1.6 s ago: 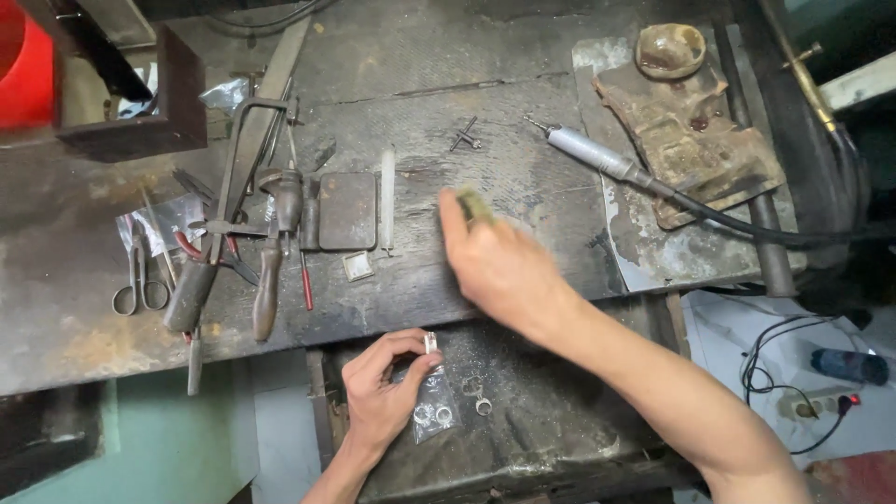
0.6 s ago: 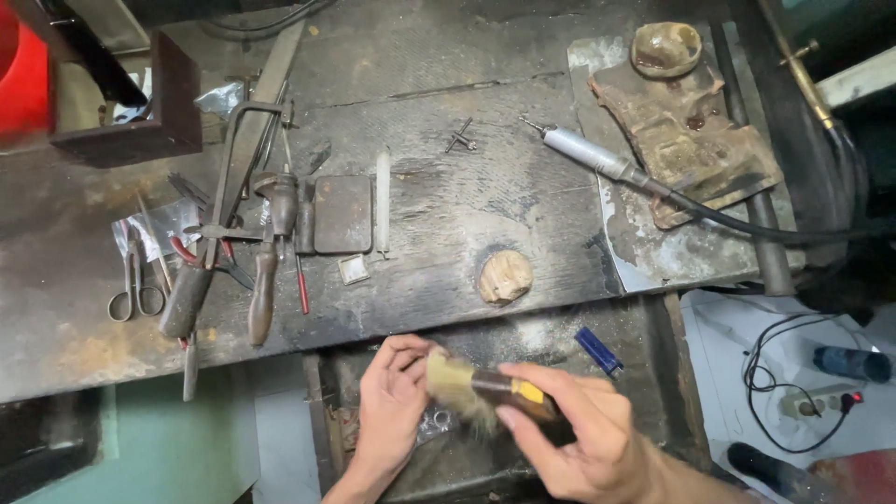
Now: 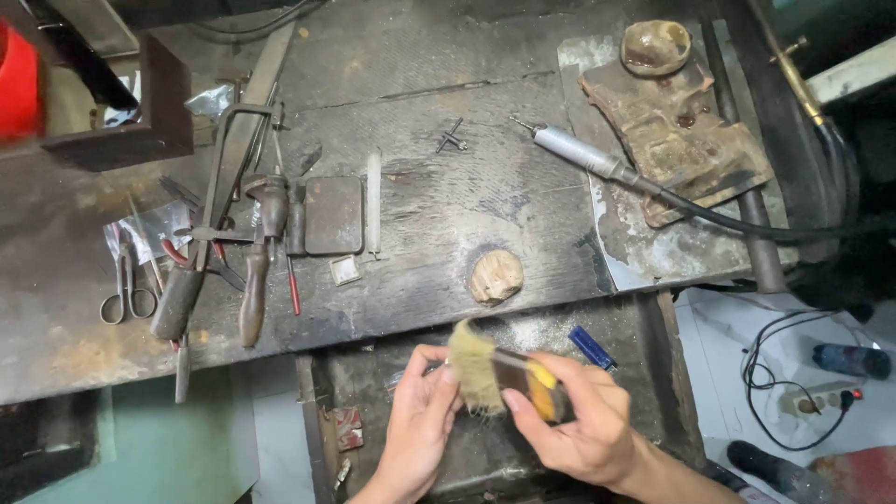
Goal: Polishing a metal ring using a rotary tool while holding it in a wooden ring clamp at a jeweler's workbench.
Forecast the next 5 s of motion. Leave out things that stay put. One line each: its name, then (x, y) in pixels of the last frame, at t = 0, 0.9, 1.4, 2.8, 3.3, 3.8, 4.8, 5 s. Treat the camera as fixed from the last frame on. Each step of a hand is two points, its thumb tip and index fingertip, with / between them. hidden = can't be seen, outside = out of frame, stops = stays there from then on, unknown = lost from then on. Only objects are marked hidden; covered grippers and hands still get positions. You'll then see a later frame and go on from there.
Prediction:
silver ring: hidden (490, 238) (489, 237) (493, 245) (487, 246) (492, 241) (468, 233) (468, 233)
short yellow and brown brush: (504, 377) (470, 121) stops
silver rotary tool handpiece: (580, 153) (580, 153) (574, 152) (773, 214) (625, 214) (614, 216) stops
white wax candle stick: (372, 203) (372, 203) (372, 203) (372, 203) (372, 203) (372, 203) (375, 175) (386, 163)
left hand: (452, 371)/(455, 366) (496, 250)/(483, 205) (493, 251)/(479, 205) (490, 255)/(500, 228) (495, 256)/(500, 233) (486, 250)/(493, 238) (384, 176)/(359, 146) (390, 167)/(378, 141)
right hand: (518, 380)/(542, 348) (562, 143)/(581, 98) (567, 167)/(582, 149) (782, 194)/(827, 192) (605, 210)/(644, 201) (595, 215)/(630, 203) (606, 214)/(645, 198) (603, 216)/(642, 199)

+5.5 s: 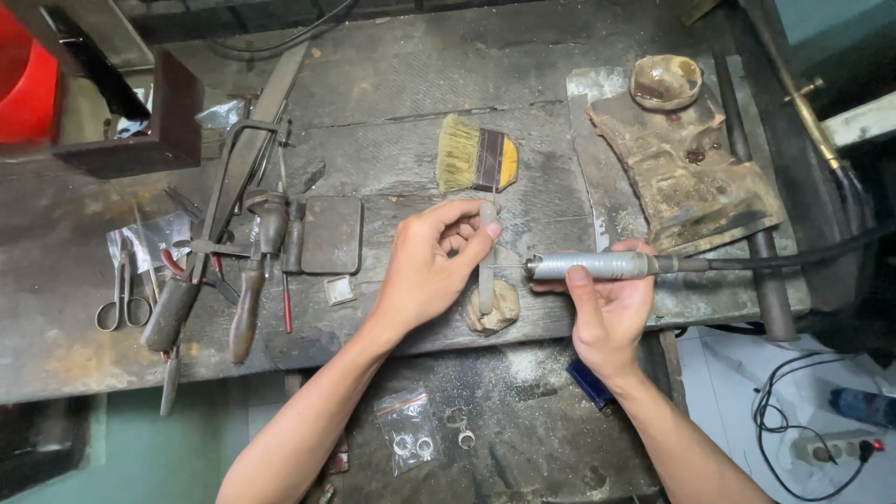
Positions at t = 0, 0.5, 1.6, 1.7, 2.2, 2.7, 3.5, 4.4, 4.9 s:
silver ring: (471, 262) (471, 262) (490, 272) (483, 272) (489, 270) (497, 278) stops
silver rotary tool handpiece: (594, 266) (609, 264) (620, 284) (617, 282) (611, 289) (597, 318) stops
white wax candle stick: (487, 258) hidden (373, 216) stops
left hand: (493, 230)/(492, 214) (429, 211)/(420, 166) (479, 265)/(493, 259) (473, 259)/(489, 255) (486, 277)/(496, 246) (490, 285)/(496, 279) (489, 285)/(498, 274) (493, 284)/(496, 287) (493, 287)/(496, 291)
right hand: (579, 269)/(616, 252) (591, 262)/(630, 247) (597, 279)/(648, 271) (598, 279)/(646, 269) (590, 285)/(642, 272) (576, 315)/(633, 302) (570, 310)/(630, 303) (554, 300)/(576, 290) (555, 304)/(579, 295)

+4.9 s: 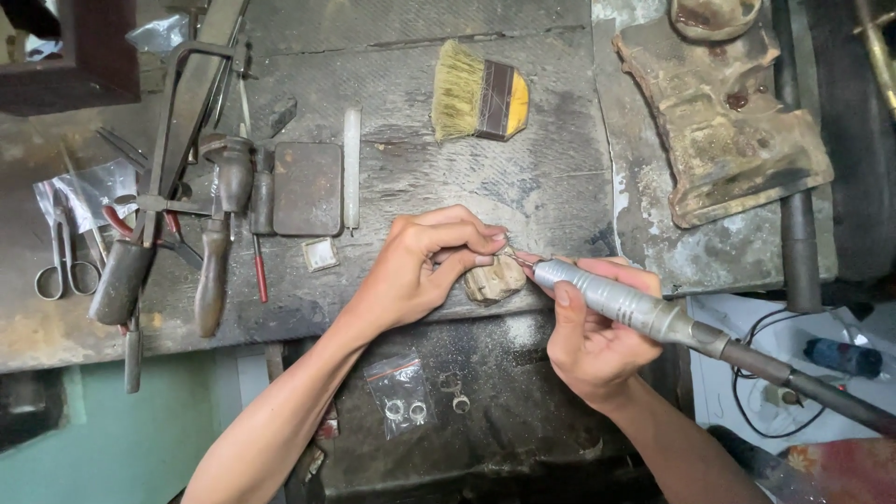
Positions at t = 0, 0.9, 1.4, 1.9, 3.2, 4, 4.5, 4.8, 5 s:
silver ring: (501, 245) (500, 245) (501, 243) (502, 242) (504, 243) (505, 245) (502, 246) (495, 240) (481, 226)
silver rotary tool handpiece: (613, 300) (607, 302) (616, 301) (647, 290) (613, 300) (618, 296) (682, 286) (655, 252) (651, 250)
left hand: (494, 256)/(496, 261) (493, 257)/(493, 260) (491, 255)/(495, 252) (489, 253)/(493, 259) (490, 254)/(494, 264) (492, 256)/(494, 263) (491, 258)/(488, 254) (490, 253)/(500, 222) (473, 237)/(489, 211)
right hand: (564, 278)/(593, 267) (551, 281)/(584, 269) (570, 280)/(595, 270) (616, 285)/(660, 266) (554, 285)/(589, 269) (567, 286)/(603, 267) (648, 280)/(692, 263) (624, 249)/(659, 235) (618, 248)/(654, 232)

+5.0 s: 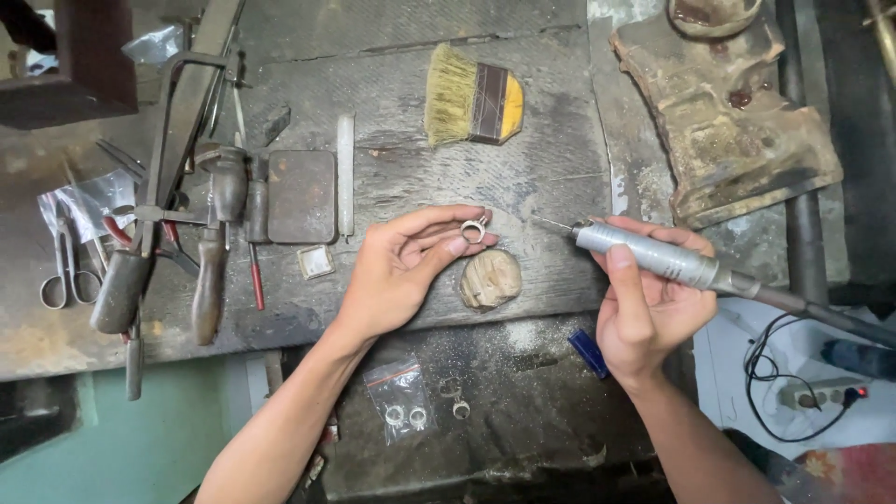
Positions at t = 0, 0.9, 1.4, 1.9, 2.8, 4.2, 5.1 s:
silver ring: (473, 231) (466, 231) (474, 240) (480, 248) (497, 250) (494, 260) (501, 255)
silver rotary tool handpiece: (648, 255) (632, 258) (630, 258) (630, 256) (621, 303) (605, 318) (636, 322)
left hand: (465, 243)/(481, 216) (458, 240)/(473, 218) (473, 258)/(472, 227) (482, 266)/(476, 235) (487, 265)/(494, 260) (488, 264)/(484, 274) (489, 264)/(494, 267)
right hand: (614, 253)/(651, 236) (600, 254)/(636, 239) (596, 255)/(633, 241) (595, 253)/(632, 237) (578, 297)/(630, 282) (547, 299)/(583, 281) (579, 307)/(627, 295)

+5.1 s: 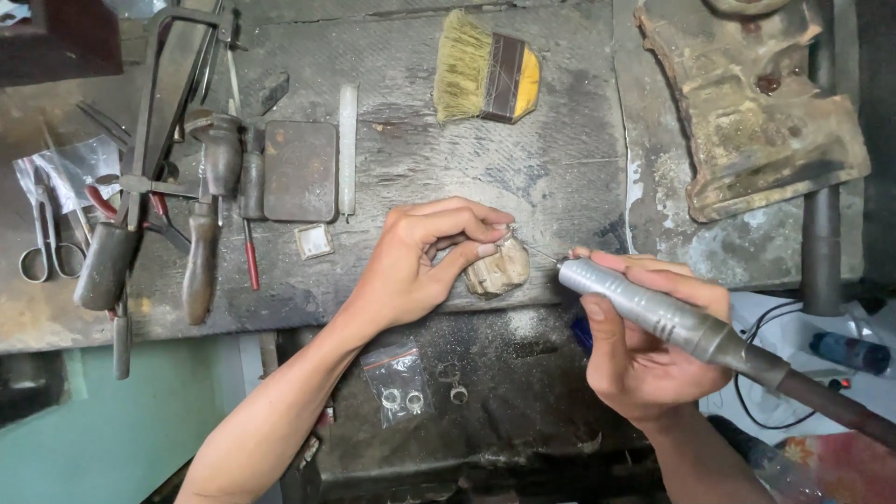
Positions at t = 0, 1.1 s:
silver rotary tool handpiece: (647, 309) (615, 308)
right hand: (588, 293)/(639, 281) (549, 287)/(595, 273)

